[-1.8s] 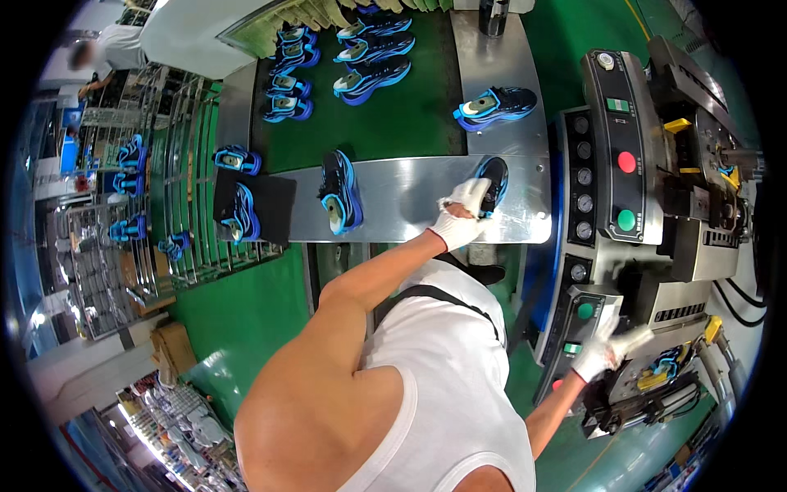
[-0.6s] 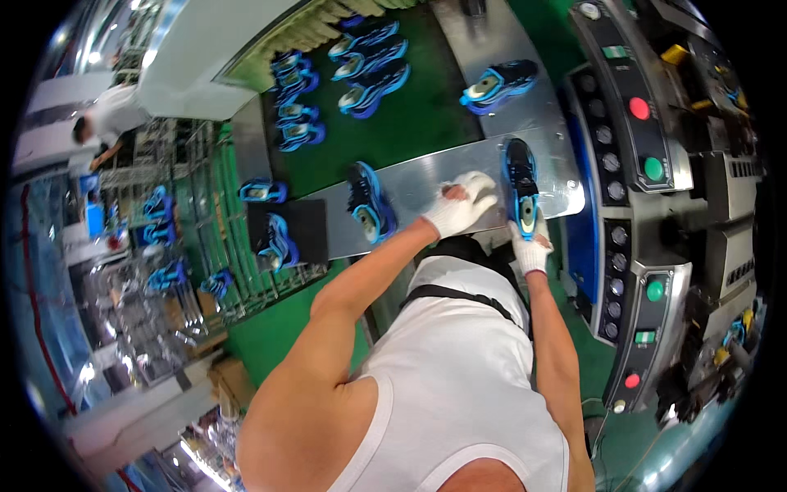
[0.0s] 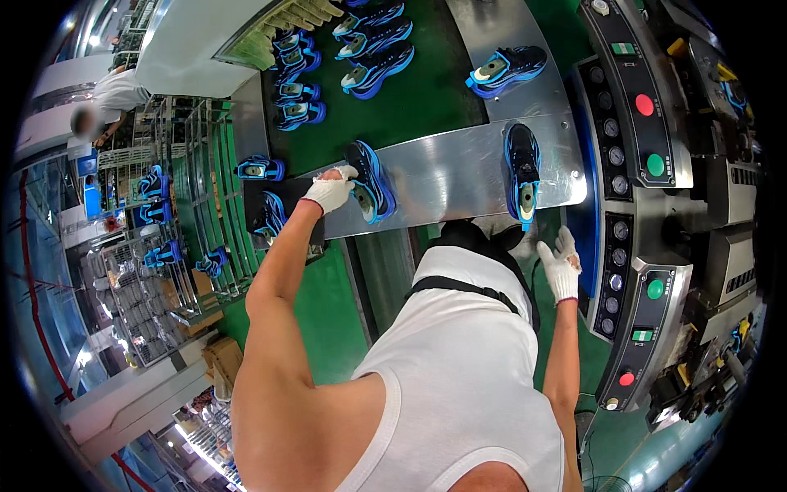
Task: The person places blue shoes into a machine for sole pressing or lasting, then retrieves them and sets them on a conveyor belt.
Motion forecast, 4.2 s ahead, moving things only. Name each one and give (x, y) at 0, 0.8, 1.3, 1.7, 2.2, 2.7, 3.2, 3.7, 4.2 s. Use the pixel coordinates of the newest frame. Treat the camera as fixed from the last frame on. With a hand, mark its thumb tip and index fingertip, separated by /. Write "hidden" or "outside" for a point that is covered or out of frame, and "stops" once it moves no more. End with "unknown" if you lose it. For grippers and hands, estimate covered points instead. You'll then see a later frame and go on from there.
black and blue sneaker: (521, 173) (527, 171) (532, 180) (571, 344) (409, 486) outside stops
black and blue sneaker: (370, 181) (354, 170) (399, 146) (586, 323) outside stops
black and blue sneaker: (378, 70) (378, 70) (378, 70) (378, 70) (378, 70) (378, 70) (378, 70) (388, 78) (517, 158)
left hand: (351, 185)/(354, 176) (366, 184)/(355, 161) (409, 180)/(385, 166) (527, 296)/(541, 263) (478, 490)/outside (478, 478)/(491, 479) (394, 81)/(391, 84) (389, 90)/(379, 78) (482, 148)/(508, 118)
right hand: (541, 246)/(564, 228) (519, 201)/(551, 182) (530, 195)/(532, 196) (542, 347)/(538, 339) (411, 475)/(395, 472) outside (567, 312)/(589, 308) (529, 245)/(553, 229) (517, 181)/(515, 165)

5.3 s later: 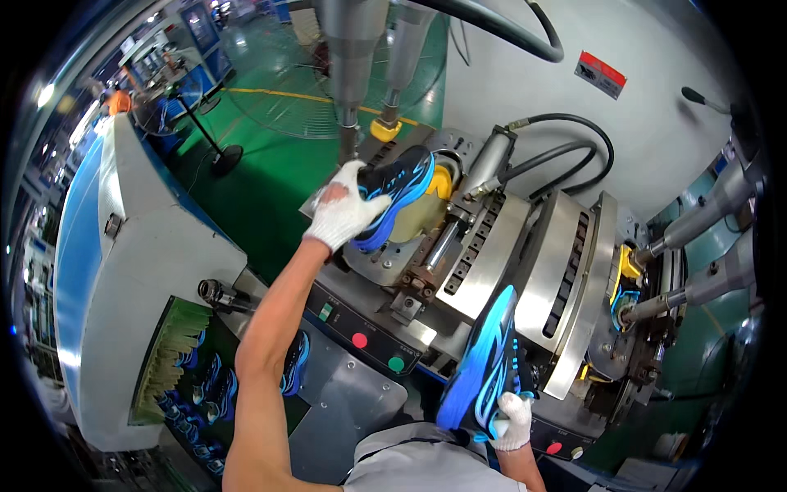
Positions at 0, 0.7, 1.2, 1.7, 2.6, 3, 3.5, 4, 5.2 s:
black and blue sneaker: (489, 365) (425, 207) (417, 193) (417, 182) (417, 182) hidden hidden hidden hidden
black and blue sneaker: (391, 197) (314, 434) (313, 429) (312, 437) stops
black and blue sneaker: (216, 466) (216, 466) (216, 466) (215, 469) (344, 463) (558, 470) (575, 463) (588, 292) hidden
black and blue sneaker: (625, 307) (625, 307) (625, 307) (625, 307) (625, 307) (625, 307) (597, 307) (410, 427) (382, 389)
left hand: (386, 200)/(358, 166) (325, 448)/(305, 441) (330, 437)/(308, 432) (229, 466)/(213, 472) (384, 480)/(389, 470) (590, 346)/(582, 316) (590, 303)/(589, 290) (391, 455)/(368, 420) (295, 476)/(294, 470)
right hand: (500, 399)/(496, 369) (416, 200)/(424, 197) (399, 180)/(407, 177) (399, 349)/(414, 309) (362, 473)/(372, 445) (537, 483)/(531, 487) (552, 481)/(554, 475) (579, 288)/(585, 290) (421, 394)/(434, 360)

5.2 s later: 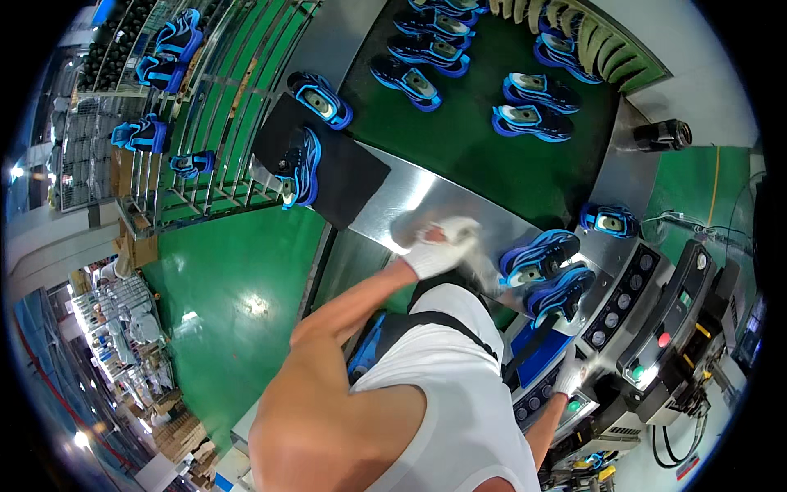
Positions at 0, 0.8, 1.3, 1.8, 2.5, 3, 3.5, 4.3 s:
black and blue sneaker: (559, 293) (562, 295) (559, 292) (571, 291) (404, 201) (332, 173) (336, 185) (336, 185)
black and blue sneaker: (406, 81) (406, 81) (406, 81) (406, 81) (406, 81) (406, 81) (437, 90) (601, 436)
left hand: (470, 241)/(471, 230) (282, 171)/(287, 159) (287, 165)/(295, 153) (558, 327)/(580, 298) (406, 222)/(380, 195) (346, 167)/(320, 140) (426, 78)/(419, 75) (677, 367)/(694, 366)
right hand: (570, 345)/(594, 350) (560, 301)/(582, 301) (559, 304)/(584, 300) (577, 312)/(583, 311) (545, 323)/(572, 299) (544, 343)/(559, 337) (534, 295)/(550, 284) (577, 450)/(589, 433)

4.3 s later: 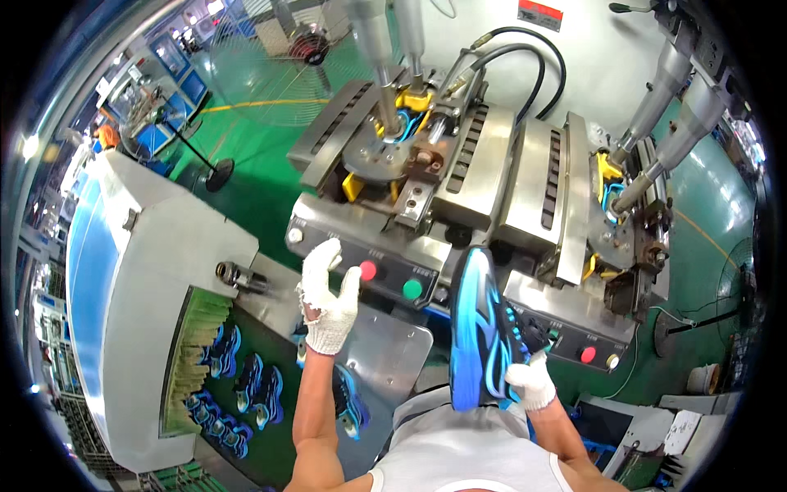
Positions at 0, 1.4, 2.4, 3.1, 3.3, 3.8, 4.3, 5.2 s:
black and blue sneaker: (406, 123) (411, 149) (278, 427) (332, 412) (334, 419) stops
black and blue sneaker: (611, 199) (611, 199) (611, 199) (611, 199) (611, 199) (611, 199) (611, 199) (587, 224)
black and blue sneaker: (486, 330) (540, 306) (435, 143) (408, 133) stops
black and blue sneaker: (232, 438) (232, 438) (232, 438) (232, 438) (232, 438) (241, 441) (278, 406) (588, 388)
left hand: (353, 274)/(337, 248) (410, 149)/(405, 132) (293, 439)/(271, 433) (358, 421)/(336, 422) (331, 436)/(313, 434) (236, 442)/(236, 443) (256, 394)/(266, 391) (589, 232)/(571, 210)
right hand: (498, 372)/(495, 336) (543, 327)/(539, 314) (418, 144)/(424, 144) (428, 295)/(414, 261) (424, 313)/(414, 273) (413, 362)/(413, 332) (356, 417)/(362, 377) (568, 422)/(561, 426)

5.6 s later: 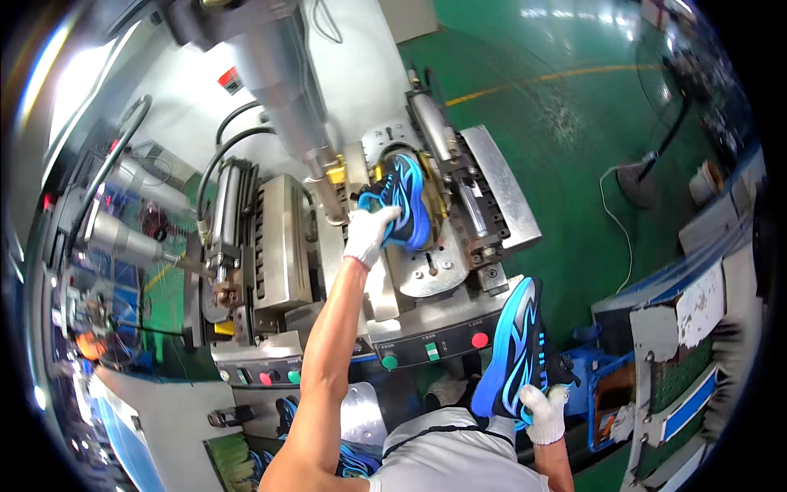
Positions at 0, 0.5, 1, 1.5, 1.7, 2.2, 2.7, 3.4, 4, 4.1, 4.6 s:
black and blue sneaker: (342, 465) (342, 465) (342, 465) (342, 465) (344, 453) (367, 427) (648, 425) (698, 365) hidden hidden hidden
black and blue sneaker: (400, 203) (351, 424) (362, 439) (349, 447) (343, 442) (387, 441) (650, 474) (686, 436) hidden hidden hidden
black and blue sneaker: (516, 353) (422, 192) (401, 196) (421, 170) stops
black and blue sneaker: (322, 487) (322, 487) (322, 487) (322, 487) (322, 487) (322, 487) (322, 487) (322, 487) (322, 487) (332, 480) (295, 486)
left hand: (392, 214)/(385, 212) (356, 446)/(326, 432) (381, 439)/(361, 450) (365, 466)/(344, 470) (367, 452)/(343, 457) (384, 450)/(360, 433) (617, 444)/(639, 406) (573, 417)/(569, 403) (322, 486)/(314, 486) (340, 483)/(326, 482) outside/(285, 488)
right hand: (518, 394)/(526, 380) (407, 194)/(422, 189) (389, 236)/(400, 206) (384, 411)/(365, 381) (377, 444)/(365, 422) (404, 443)/(420, 444) (631, 475)/(638, 469) (634, 398)/(648, 386) (487, 393)/(492, 376) (481, 400)/(485, 382) (368, 428)/(372, 406)

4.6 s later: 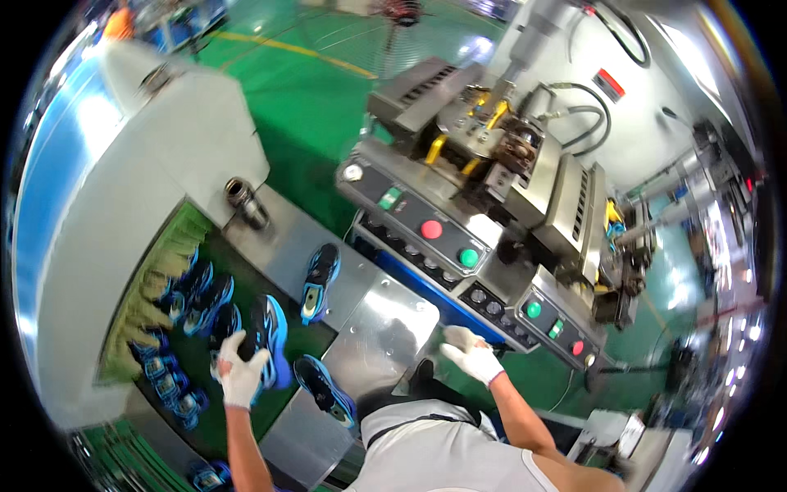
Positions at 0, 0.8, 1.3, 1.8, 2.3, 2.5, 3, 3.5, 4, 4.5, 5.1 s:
black and blue sneaker: (326, 391) (326, 391) (326, 391) (326, 391) (326, 391) (326, 391) (326, 391) (326, 391) (326, 391) (313, 376) (504, 392)
black and blue sneaker: (530, 129) (530, 129) (530, 129) (530, 129) (481, 135) (499, 126) (382, 284) (345, 360) (335, 376) (334, 368) (556, 434)
black and blue sneaker: (263, 344) (580, 260) (596, 264) (565, 271) (545, 315) (548, 292) (468, 140) (466, 149) (475, 143) hidden hidden
left hand: (266, 358)/(246, 336) (457, 284)/(455, 264) (410, 285)/(404, 268) (472, 171)/(481, 157) (468, 145)/(472, 123) (477, 130)/(480, 107) (362, 327)/(345, 304) (359, 383)/(336, 373) (363, 382)/(341, 374) (333, 392)/(308, 386) (487, 422)/(492, 389)
right hand: (445, 351)/(452, 335) (592, 295)/(567, 270) (613, 299)/(588, 259) (568, 314)/(566, 290) (557, 346)/(553, 331) (562, 326)/(558, 311) (471, 133)/(472, 131) (457, 132)/(458, 136) (447, 279)/(447, 245) (342, 381)/(349, 352) (519, 435)/(530, 425)

